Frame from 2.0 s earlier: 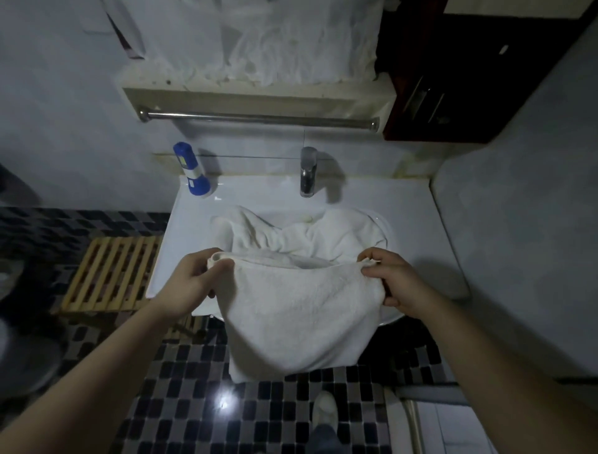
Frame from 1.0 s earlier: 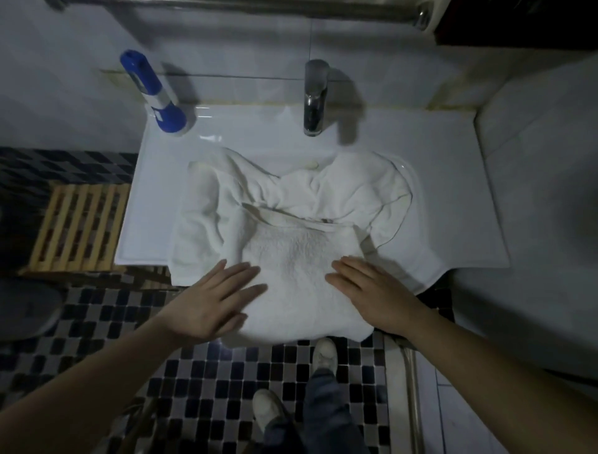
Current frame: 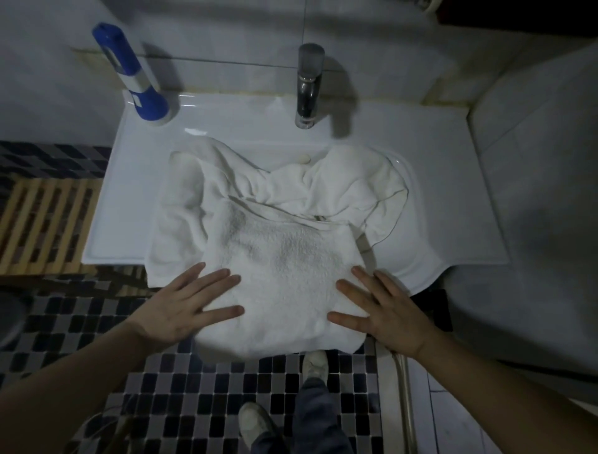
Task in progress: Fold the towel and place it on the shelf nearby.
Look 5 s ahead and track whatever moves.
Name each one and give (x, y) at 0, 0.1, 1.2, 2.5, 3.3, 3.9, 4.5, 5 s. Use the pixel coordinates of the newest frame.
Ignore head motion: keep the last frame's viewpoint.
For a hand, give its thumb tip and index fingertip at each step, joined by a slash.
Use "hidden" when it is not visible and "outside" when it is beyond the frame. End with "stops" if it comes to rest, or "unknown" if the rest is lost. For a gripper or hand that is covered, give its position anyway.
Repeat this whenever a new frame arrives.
plain white towel: (282, 285) (281, 285) (284, 292) (287, 236) (286, 243) (276, 225) (51, 191) outside
left hand: (194, 296)/(242, 295) (191, 299)/(243, 296) (214, 307)/(237, 280) (244, 224)/(252, 193) (266, 232)/(234, 205) (250, 228)/(193, 193) outside outside
right hand: (358, 305)/(331, 303) (359, 309)/(330, 306) (349, 312)/(343, 273) (325, 235)/(322, 228) (321, 232)/(336, 213) (326, 214)/(325, 178) (94, 153)/(77, 114) outside

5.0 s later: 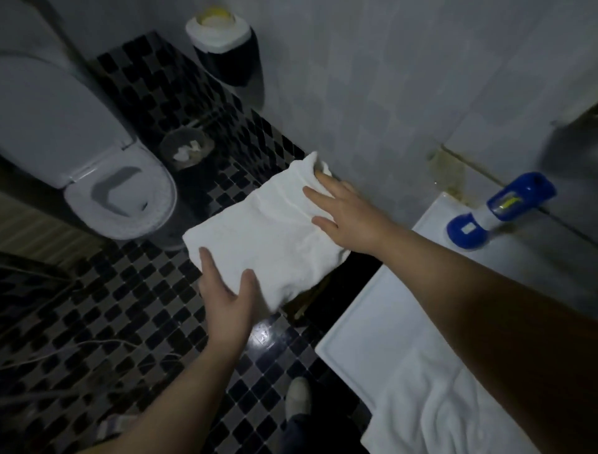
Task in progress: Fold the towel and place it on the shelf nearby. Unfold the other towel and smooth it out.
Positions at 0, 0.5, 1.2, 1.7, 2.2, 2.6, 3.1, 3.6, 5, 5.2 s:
plain white towel: (267, 234) (279, 231) (286, 240) stops
white towel with gold embroidery: (444, 407) (444, 407) (444, 407) (444, 407) (444, 407) (465, 396) (518, 433) (534, 451) outside outside
left hand: (247, 271)/(203, 245) (280, 266)/(269, 231) (327, 269)/(313, 227) (459, 358)/(448, 301) outside/(453, 402) outside/(444, 408) outside outside outside outside
right hand: (315, 217)/(306, 186) (301, 228)/(307, 200) (342, 242)/(344, 204) (506, 378)/(517, 327) outside outside outside outside unknown

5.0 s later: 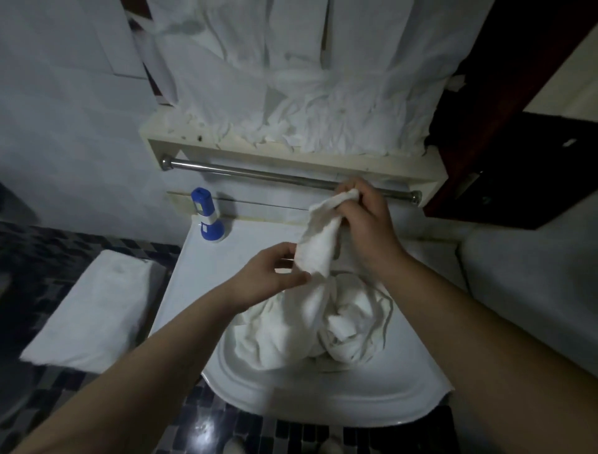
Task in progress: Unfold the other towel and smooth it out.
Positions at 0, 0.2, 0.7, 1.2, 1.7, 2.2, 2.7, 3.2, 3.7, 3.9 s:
white towel with gold embroidery: (308, 307) (321, 294) (326, 302) (337, 316) (333, 302) (333, 325) (336, 288) (342, 294) (341, 316) (342, 315)
left hand: (309, 275)/(309, 254) (315, 287)/(309, 275) (313, 247)/(308, 247) (309, 294)/(306, 293) (282, 279)/(269, 285) (355, 282)/(357, 275) (294, 210)/(291, 213) (286, 195)/(290, 199) (388, 246)/(383, 185) (394, 214)/(390, 200)
right hand: (338, 205)/(341, 207) (367, 153)/(370, 164) (359, 215)/(363, 223) (375, 264)/(370, 260) (430, 263)/(431, 250) (356, 276)/(354, 270) (454, 217)/(443, 211) (490, 192)/(481, 187) (409, 209)/(411, 175) (382, 207)/(392, 166)

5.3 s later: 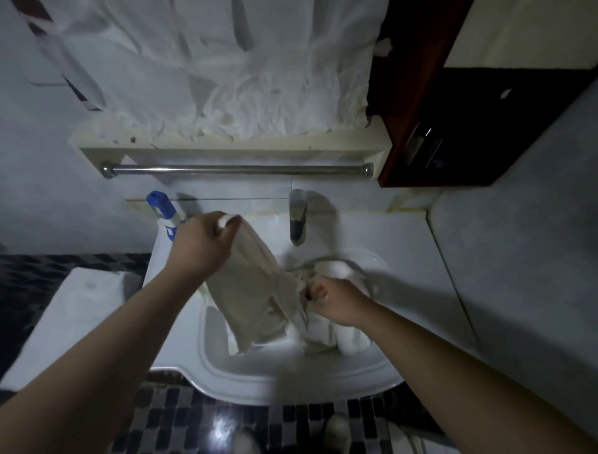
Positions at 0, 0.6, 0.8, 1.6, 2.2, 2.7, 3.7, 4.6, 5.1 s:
white towel with gold embroidery: (278, 301) (289, 310) (295, 305) (301, 311) (293, 314) (297, 334) (291, 333) (291, 219) (338, 228)
left hand: (234, 214)/(229, 230) (258, 275)/(258, 257) (312, 272)/(305, 246) (269, 192)/(272, 166) (272, 159)/(276, 127) (261, 201)/(290, 198) (276, 145)/(282, 144) outside (343, 161)/(345, 152)
right hand: (311, 305)/(311, 293) (334, 265)/(341, 274) (315, 254)/(317, 257) (333, 191)/(340, 208) (342, 160)/(343, 164) (361, 183)/(338, 188) (304, 153)/(284, 114) unknown

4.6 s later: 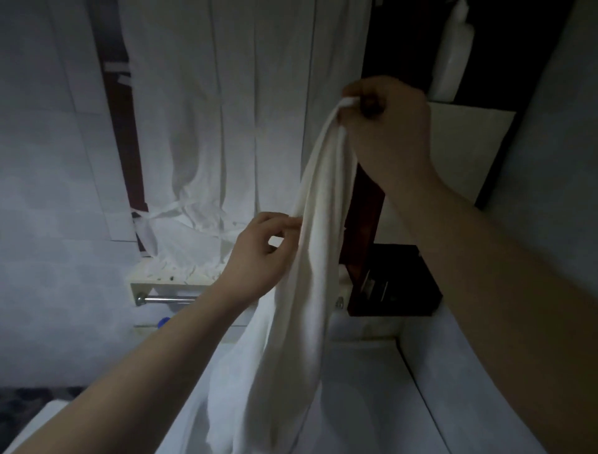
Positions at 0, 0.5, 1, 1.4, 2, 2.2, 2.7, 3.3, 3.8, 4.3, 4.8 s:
white towel with gold embroidery: (290, 328) (313, 337) (314, 345) (314, 371) (323, 368) (316, 354) (315, 327) (320, 320) (322, 359) (330, 384) (335, 398)
left hand: (295, 226)/(310, 220) (316, 298)/(317, 293) (291, 292)/(284, 315) (312, 309)/(314, 299) (312, 287)/(311, 277) (293, 293)/(304, 273) (282, 296)/(280, 291) (271, 299)/(267, 299) (237, 345)/(247, 333) (253, 402)/(262, 397) outside
right hand: (346, 104)/(341, 90) (339, 162)/(331, 150) (377, 186)/(370, 179) (348, 232)/(338, 218) (369, 243)/(356, 233) (360, 237)/(349, 227) (377, 171)/(367, 159) (396, 162)/(385, 148) (375, 222)/(361, 214) (363, 287)/(352, 279) (366, 334)/(358, 327)

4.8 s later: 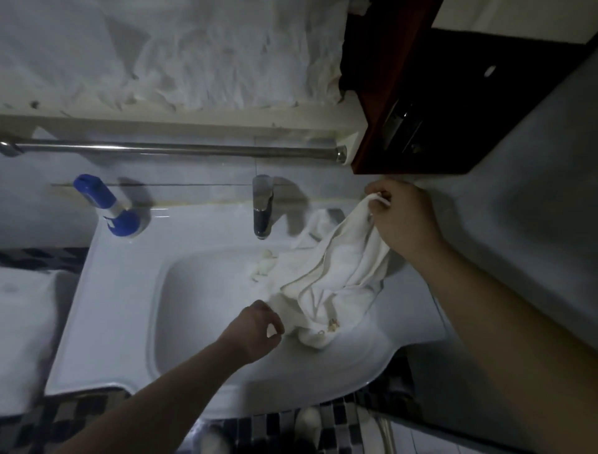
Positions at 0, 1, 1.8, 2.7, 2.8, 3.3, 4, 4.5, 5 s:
left hand: (280, 337)/(285, 333) (262, 351)/(255, 319) (237, 283)/(236, 285) (231, 314)/(225, 309) (225, 328)/(218, 310) (217, 329)/(213, 322) (232, 331)/(234, 323) (181, 345)/(181, 340) (214, 331)/(208, 326)
right hand: (378, 200)/(366, 190) (376, 225)/(367, 215) (391, 221)/(384, 211) (396, 212)/(391, 203) (399, 211)/(394, 202) (390, 217)/(383, 208) (390, 212)/(385, 203) (410, 177)/(404, 165) (415, 177)/(410, 168)

